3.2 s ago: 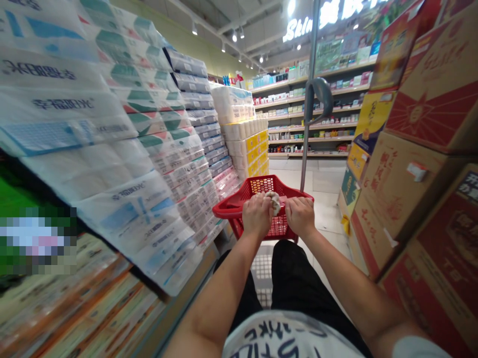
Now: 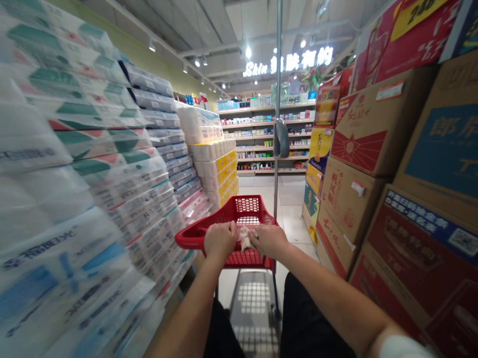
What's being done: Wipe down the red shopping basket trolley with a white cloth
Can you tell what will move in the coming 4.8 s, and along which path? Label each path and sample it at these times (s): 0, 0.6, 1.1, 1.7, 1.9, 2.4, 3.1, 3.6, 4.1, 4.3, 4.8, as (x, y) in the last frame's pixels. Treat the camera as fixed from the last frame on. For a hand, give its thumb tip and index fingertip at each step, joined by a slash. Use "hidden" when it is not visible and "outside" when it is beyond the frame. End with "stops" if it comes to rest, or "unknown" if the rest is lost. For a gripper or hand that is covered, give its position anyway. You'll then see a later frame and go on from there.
red shopping basket trolley: (240, 224) (251, 221) (253, 220) (252, 221) (252, 220) (254, 220) (254, 220) (254, 220) (253, 227) (250, 229) (249, 226)
white patterned cloth: (247, 238) (258, 235) (262, 238) (258, 236) (257, 236) (258, 235) (259, 234) (261, 236) (265, 243) (265, 241) (262, 234)
left hand: (235, 221)/(231, 231) (246, 219)/(244, 228) (248, 217)/(245, 226) (246, 217)/(244, 226) (246, 217)/(244, 226) (248, 217)/(247, 226) (249, 218)/(247, 226) (249, 218)/(248, 227) (247, 221)/(246, 229) (245, 222)/(244, 229) (241, 222)/(241, 229)
right hand: (250, 234)/(250, 232) (261, 238)/(256, 227) (265, 234)/(265, 224) (261, 238)/(257, 224) (264, 247)/(253, 239) (265, 245)/(254, 238) (266, 239)/(259, 229) (266, 242)/(258, 233) (278, 246)/(266, 242) (273, 245)/(265, 236) (277, 246)/(264, 237)

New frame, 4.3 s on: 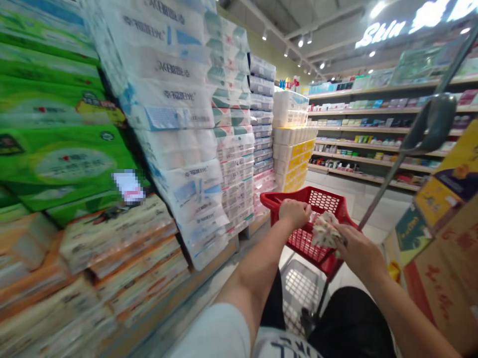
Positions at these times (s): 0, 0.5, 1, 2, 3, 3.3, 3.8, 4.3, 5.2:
red shopping basket trolley: (314, 215) (313, 211) (317, 209) (324, 218) (328, 219) (330, 219) stops
white patterned cloth: (327, 232) (326, 224) (326, 226) (316, 235) (322, 228) (312, 223) (313, 231) (315, 228) (319, 224)
left hand: (311, 206)/(306, 213) (307, 204)/(303, 211) (308, 203)/(302, 210) (310, 232)/(309, 235) (299, 216)/(296, 227) (294, 213)/(292, 223) (310, 229)/(313, 217) (301, 227)/(303, 226) (301, 223)/(301, 212)
right hand: (336, 240)/(328, 228) (341, 243)/(329, 227) (339, 238)/(331, 228) (325, 246)/(320, 235) (329, 235)/(321, 225) (320, 236)/(313, 222) (312, 237)/(323, 214) (310, 216)/(305, 219) (331, 225)/(322, 208)

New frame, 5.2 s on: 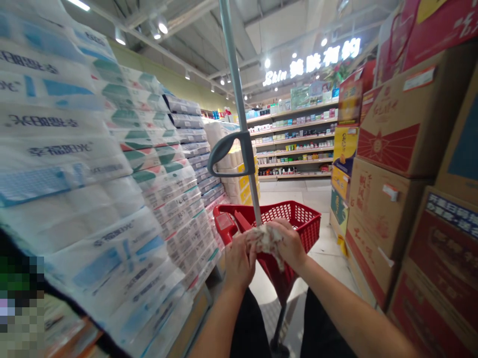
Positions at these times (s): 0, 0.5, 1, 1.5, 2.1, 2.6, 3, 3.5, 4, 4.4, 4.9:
white patterned cloth: (267, 240) (271, 239) (258, 237) (251, 222) (249, 214) (246, 206) (244, 197) (246, 196) (247, 213) (247, 213) (249, 218)
left hand: (253, 245)/(251, 233) (260, 247)/(257, 252) (255, 248)/(254, 245) (252, 246)/(252, 244) (258, 251)/(257, 243) (258, 250)/(257, 237) (260, 252)/(259, 238) (262, 254)/(262, 239) (261, 254)/(261, 241) (258, 254)/(260, 239) (256, 251)/(257, 239)
right hand: (277, 236)/(264, 223) (265, 243)/(259, 239) (262, 238)/(258, 219) (258, 228)/(247, 213) (256, 220)/(247, 206) (251, 210)/(243, 203) (252, 200)/(243, 191) (253, 197)/(244, 187) (252, 206)/(243, 197) (251, 208)/(242, 199) (254, 219)/(244, 210)

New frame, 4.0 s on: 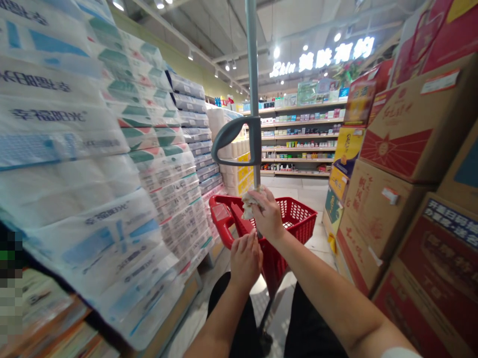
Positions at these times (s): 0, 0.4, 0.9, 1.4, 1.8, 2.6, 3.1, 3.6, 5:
white patterned cloth: (250, 204) (250, 204) (251, 209) (252, 214) (249, 211) (250, 209) (250, 218) (249, 214) (250, 206)
left hand: (260, 246)/(260, 233) (257, 245)/(260, 232) (255, 243)/(257, 231) (247, 240)/(247, 226) (248, 242)/(248, 227) stops
right hand: (256, 197)/(248, 188) (255, 200)/(246, 189) (257, 211)/(247, 201) (256, 218)/(246, 209) (256, 217)/(247, 205) (252, 220)/(241, 212) (252, 225)/(242, 218) (252, 221)/(240, 212) (256, 217)/(245, 209)

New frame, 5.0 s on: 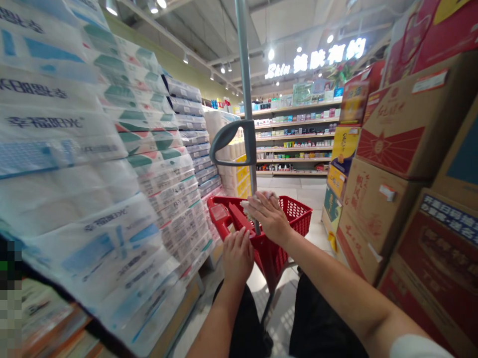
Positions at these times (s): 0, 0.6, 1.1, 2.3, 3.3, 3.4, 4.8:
white patterned cloth: (250, 207) (256, 234) (254, 221) (263, 232) (257, 251) (256, 250) (256, 246)
right hand: (256, 218)/(245, 210) (260, 236)/(251, 228) (258, 221)/(250, 214) (258, 240)/(254, 242) (262, 250)/(256, 248) stops

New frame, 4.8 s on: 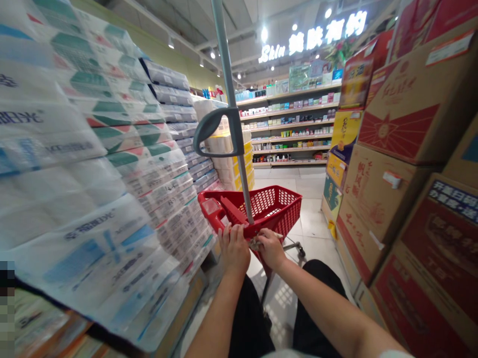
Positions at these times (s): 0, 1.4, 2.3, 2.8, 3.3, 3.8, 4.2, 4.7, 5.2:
white patterned cloth: (256, 243) (252, 245) (249, 237) (252, 241) (253, 235) (249, 220) (254, 218) (256, 216) (265, 227)
left hand: (243, 238)/(243, 225) (236, 229)/(236, 220) (236, 228)/(235, 220) (235, 233)/(234, 221) (237, 231)/(235, 220) (238, 232)/(235, 220) (239, 232)/(236, 220) (243, 227)/(240, 216) (247, 234)/(244, 223)
right hand: (261, 243)/(254, 244) (252, 245)/(248, 244) (252, 237)/(247, 237) (257, 241)/(250, 237) (259, 237)/(253, 231) (251, 224)/(246, 213) (258, 221)/(250, 214) (259, 218)/(251, 213) (267, 227)/(257, 220)

